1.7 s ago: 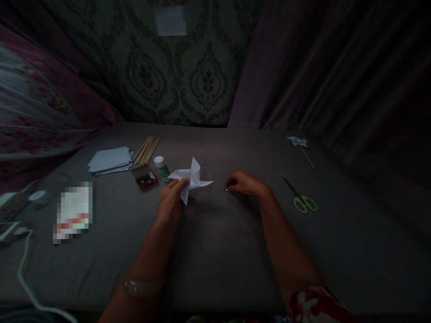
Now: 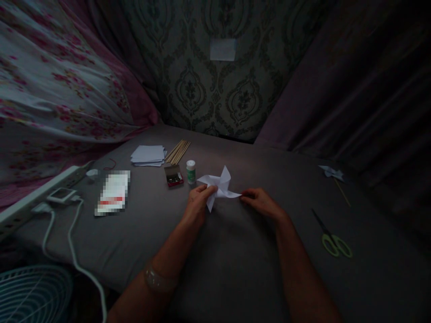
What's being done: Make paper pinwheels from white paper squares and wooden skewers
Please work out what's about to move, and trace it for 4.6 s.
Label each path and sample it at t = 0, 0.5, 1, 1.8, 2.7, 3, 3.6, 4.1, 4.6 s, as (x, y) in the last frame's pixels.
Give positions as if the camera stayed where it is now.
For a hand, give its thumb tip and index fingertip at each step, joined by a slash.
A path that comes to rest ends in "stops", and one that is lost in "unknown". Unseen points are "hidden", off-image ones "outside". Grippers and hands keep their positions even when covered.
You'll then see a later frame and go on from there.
small metal thumbtack: (247, 204) (247, 204) hidden hidden hidden (241, 186) (222, 189) (225, 189) (227, 189)
left hand: (218, 188)/(216, 188) (216, 188)/(215, 187) (213, 185)/(210, 185) (216, 186)/(213, 185) (216, 187)/(213, 185) (220, 187)/(217, 188) (221, 188)/(221, 188) (225, 189)/(224, 189) (226, 189)/(226, 189)
right hand: (242, 199)/(237, 199) (243, 197)/(239, 196) (237, 203)/(233, 200) (239, 204)/(235, 204) (243, 202)/(240, 203) (240, 186)/(239, 187) (222, 189)/(223, 190) (226, 188)/(226, 189) (228, 188)/(228, 189)

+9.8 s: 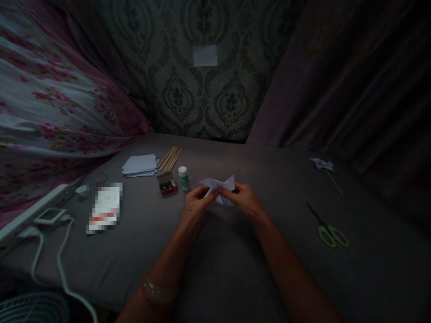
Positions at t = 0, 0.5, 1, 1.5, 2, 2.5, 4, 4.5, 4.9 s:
small metal thumbtack: hidden (216, 191) (218, 194) (218, 194) (217, 193) (217, 193) hidden (217, 183) (225, 184)
left hand: (219, 192)/(215, 190) (220, 194)/(216, 191) (220, 196)/(217, 194) (220, 196)/(217, 194) (220, 196)/(216, 194) (219, 195)/(216, 194) (214, 193)/(213, 188) (212, 193)/(210, 184) (158, 167)/(160, 168)
right hand: (218, 190)/(218, 189) (219, 191)/(219, 190) (220, 193)/(219, 193) (220, 194)/(219, 194) (219, 193)/(218, 194) (219, 193)/(219, 195) (219, 192)/(221, 182) (220, 185)/(220, 185) (231, 179)/(230, 185)

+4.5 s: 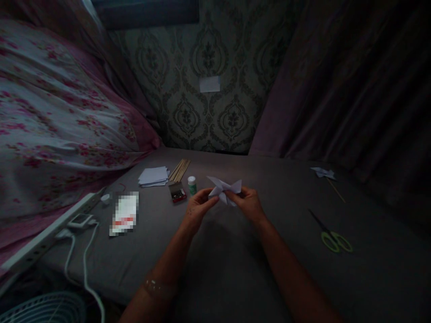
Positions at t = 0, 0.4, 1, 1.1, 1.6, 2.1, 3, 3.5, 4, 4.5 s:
white paper pinwheel: (224, 190) (230, 193) (236, 206) stops
small metal thumbtack: (223, 190) (230, 192) (236, 205) (236, 205) (236, 205) (236, 205) (236, 205) hidden hidden hidden
wooden skewer: hidden hidden hidden hidden hidden hidden hidden (210, 158) (220, 184) (224, 183)
left hand: (219, 198)/(217, 190) (174, 176)/(174, 178) (164, 176)/(164, 176) (164, 177)/(165, 177) (179, 177)/(180, 176) (185, 176)/(183, 175) unknown
right hand: (225, 191)/(225, 192) (235, 187)/(235, 192) (251, 189)/(249, 191) (252, 189)/(249, 193) (253, 190)/(251, 192) (254, 188)/(251, 189) (249, 191)/(246, 191) (237, 202)/(237, 199) stops

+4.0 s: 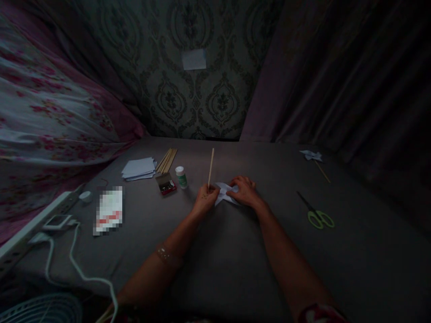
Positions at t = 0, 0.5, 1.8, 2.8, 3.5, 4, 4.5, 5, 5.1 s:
white paper pinwheel: (226, 193) (226, 192) (214, 187) (232, 173) (257, 161) (265, 161) (267, 163) stops
wooden skewer: (210, 173) (214, 172) (183, 192) (199, 168) (222, 176) (230, 180) (238, 183) stops
left hand: (217, 189)/(215, 191) (215, 184)/(215, 188) (213, 189)/(213, 188) (203, 177)/(214, 183) (222, 186)/(220, 196) (227, 192)/(230, 198) (232, 195)/(232, 201) (232, 196)/(235, 203) (232, 195)/(236, 202)
right hand: (227, 192)/(229, 188) (227, 190)/(228, 188) (216, 185)/(217, 184) (233, 173)/(234, 171) (257, 163)/(256, 163) (263, 161)/(262, 161) (264, 164)/(263, 163) stops

